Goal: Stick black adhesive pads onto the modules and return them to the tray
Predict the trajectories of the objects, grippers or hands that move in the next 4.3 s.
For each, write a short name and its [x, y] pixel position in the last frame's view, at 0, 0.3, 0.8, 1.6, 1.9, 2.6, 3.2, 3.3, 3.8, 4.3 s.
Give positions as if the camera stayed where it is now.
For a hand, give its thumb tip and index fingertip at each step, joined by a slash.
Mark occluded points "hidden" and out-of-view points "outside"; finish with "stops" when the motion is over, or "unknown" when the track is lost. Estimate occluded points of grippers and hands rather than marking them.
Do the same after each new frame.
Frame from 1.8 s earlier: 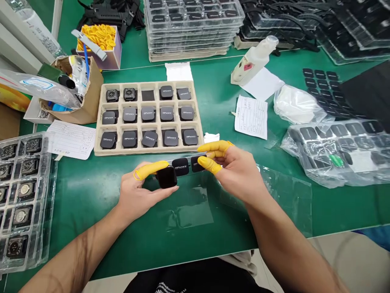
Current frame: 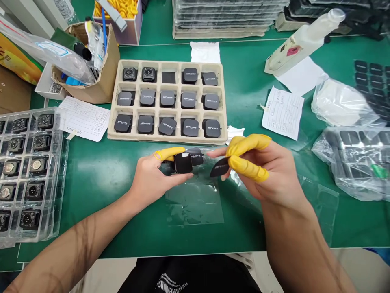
black smartwatch module: [183, 163] [184, 164] [183, 163] [185, 164] [185, 162] [188, 170] [188, 169] [188, 168] [189, 168] [188, 164]
black adhesive pad: [220, 168] [194, 183] [198, 213] [226, 208] [228, 204] [190, 169] [190, 168] [190, 168] [189, 168] [189, 162]
left hand: [189, 175]/[183, 153] [191, 176]/[185, 154] [187, 174]/[184, 153] [190, 176]/[182, 153] [191, 175]/[183, 153] [190, 178]/[190, 157] stops
right hand: [223, 159]/[227, 159] [195, 177]/[200, 173] [196, 209]/[193, 192] [208, 197]/[193, 181] [213, 188]/[202, 178] [191, 169]/[194, 162] [189, 169]/[193, 161] [190, 167]/[193, 161] [189, 165]/[193, 156] [181, 167]/[187, 146]

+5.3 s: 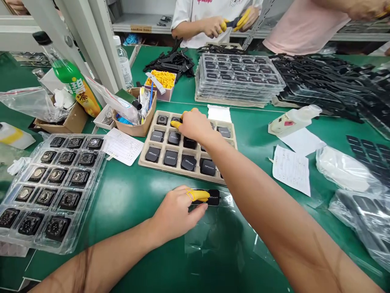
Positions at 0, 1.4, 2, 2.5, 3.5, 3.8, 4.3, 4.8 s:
black smartwatch module: [176, 122] [212, 201] [212, 201] [213, 200] [217, 205] stops
black adhesive pad: hidden [220, 198] [222, 199] [223, 200] [275, 224] [223, 206] [219, 206] [220, 206]
clear plastic backing sheet: [210, 224] [221, 236] [225, 243] [222, 240] [225, 245] stops
small white wiping cloth: [253, 184] [253, 184] [214, 196] [222, 182] [249, 191] stops
left hand: [203, 203]/[215, 199] [209, 213]/[201, 188] [209, 214]/[203, 189] [209, 213]/[203, 190] [213, 216]/[208, 192] [211, 215]/[209, 192] [210, 216]/[212, 194] [211, 216]/[211, 194]
right hand: [178, 125]/[182, 123] [280, 206]/[283, 202] [211, 200]/[205, 199] [226, 187]/[223, 188] [282, 213]/[272, 205] [222, 205]/[219, 198] [219, 205]/[217, 199] [219, 206]/[218, 199]

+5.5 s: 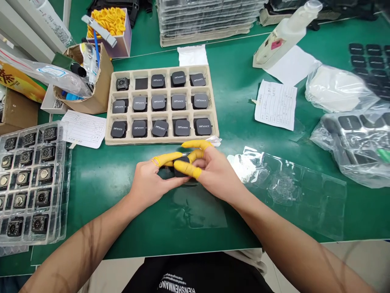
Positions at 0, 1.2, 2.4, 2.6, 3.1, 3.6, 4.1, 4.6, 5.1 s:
black smartwatch module: [182, 167] hidden [139, 83] stops
black smartwatch module: [122, 84] [115, 87] [178, 168] [178, 166] [178, 169] [176, 166] [178, 164] [188, 180] [190, 179]
black adhesive pad: [182, 165] hidden [139, 82] stops
clear plastic backing sheet: [197, 199] [189, 198] [200, 200] [201, 196] [199, 197] [196, 195] [198, 194] [207, 201] [214, 206]
small white wiping cloth: [214, 142] [214, 142] [214, 142] [214, 142] [209, 145] [186, 150] [187, 147] [211, 143] [231, 140]
left hand: [187, 179]/[182, 158] [174, 169]/[182, 165] [187, 179]/[180, 157] [187, 179]/[179, 156] [189, 182]/[179, 157] [187, 179]/[179, 156] [186, 178]/[178, 158] [195, 191]/[190, 173] [188, 192]/[195, 181]
right hand: [177, 166]/[184, 147] [113, 93]/[119, 85] [191, 172]/[187, 175] [233, 169]/[234, 170] [221, 148]/[210, 146] [184, 157]/[185, 155] [191, 150]/[193, 152] [216, 155]/[195, 143] [201, 160]/[192, 161]

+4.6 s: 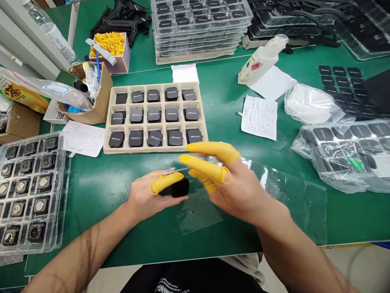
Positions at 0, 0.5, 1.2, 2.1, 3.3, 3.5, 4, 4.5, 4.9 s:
black smartwatch module: [180, 187] [181, 187] [172, 174] [174, 177] [179, 127] [117, 99] [116, 93] stops
black adhesive pad: hidden [178, 175] [177, 178] [174, 176] [179, 127] [118, 99] [116, 92] stops
clear plastic backing sheet: [198, 208] [202, 211] [190, 203] [191, 205] [188, 199] [185, 195] [173, 180] [236, 181] [236, 181]
small white wiping cloth: [202, 151] [221, 147] stops
left hand: [188, 198]/[182, 181] [182, 198]/[187, 188] [179, 184]/[173, 163] [182, 186]/[174, 165] [172, 168]/[172, 159] [165, 172]/[172, 167] [158, 173]/[160, 173] [173, 176]/[178, 171] [352, 141]/[323, 133]
right hand: [205, 164]/[185, 154] [192, 169]/[184, 169] [175, 180]/[182, 171] [172, 173]/[178, 169] [175, 116]/[178, 117] [119, 92]/[117, 90] [203, 180]/[205, 160] [345, 157]/[348, 147] [342, 158]/[346, 147]

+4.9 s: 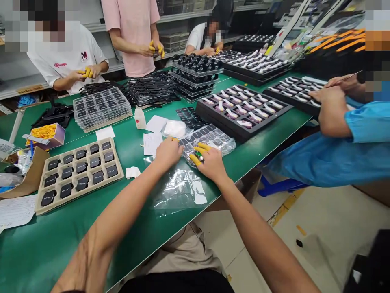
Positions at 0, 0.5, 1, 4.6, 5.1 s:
left hand: [181, 148]/[176, 147] [192, 145]/[182, 140] unknown
right hand: [192, 156]/[194, 149] [194, 156]/[194, 149] [192, 157]/[200, 142] [167, 150]/[166, 149] [169, 150]/[168, 151]

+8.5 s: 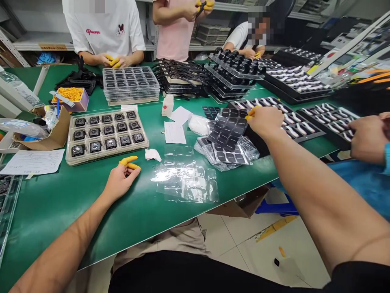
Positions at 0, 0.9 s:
sheet of black adhesive pads: [229, 128] [196, 130]
left hand: [141, 169]/[138, 159] [155, 203]/[159, 175]
right hand: [248, 117]/[249, 120] [228, 131]/[236, 125]

